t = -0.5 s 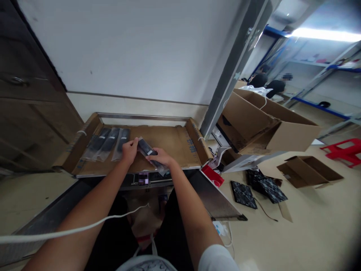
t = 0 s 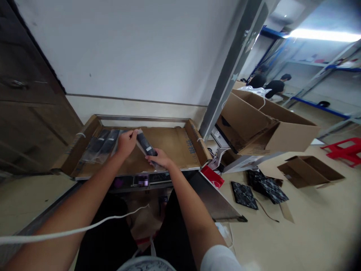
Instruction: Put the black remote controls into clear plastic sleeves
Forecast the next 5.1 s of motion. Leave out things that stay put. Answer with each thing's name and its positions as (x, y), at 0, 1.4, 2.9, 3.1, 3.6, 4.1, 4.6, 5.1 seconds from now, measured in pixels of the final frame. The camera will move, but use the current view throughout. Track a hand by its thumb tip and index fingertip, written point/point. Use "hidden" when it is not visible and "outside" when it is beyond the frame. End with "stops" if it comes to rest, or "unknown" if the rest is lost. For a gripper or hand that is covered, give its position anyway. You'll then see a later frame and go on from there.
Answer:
black remote control: (148, 150) (169, 143) (181, 142) (184, 142) (187, 139) stops
right hand: (146, 158)/(149, 156) (163, 147)/(164, 146) (178, 146)/(177, 141) (182, 146)/(179, 143) (185, 142)/(181, 141) (180, 149)/(178, 146) (180, 152)/(177, 152) (180, 153)/(178, 153)

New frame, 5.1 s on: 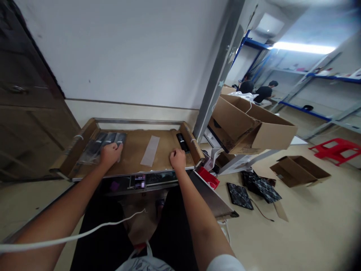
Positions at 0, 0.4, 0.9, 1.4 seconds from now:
left hand: (122, 145)/(115, 151) (116, 133)/(111, 140) (125, 141)/(118, 140) (129, 146)/(124, 144)

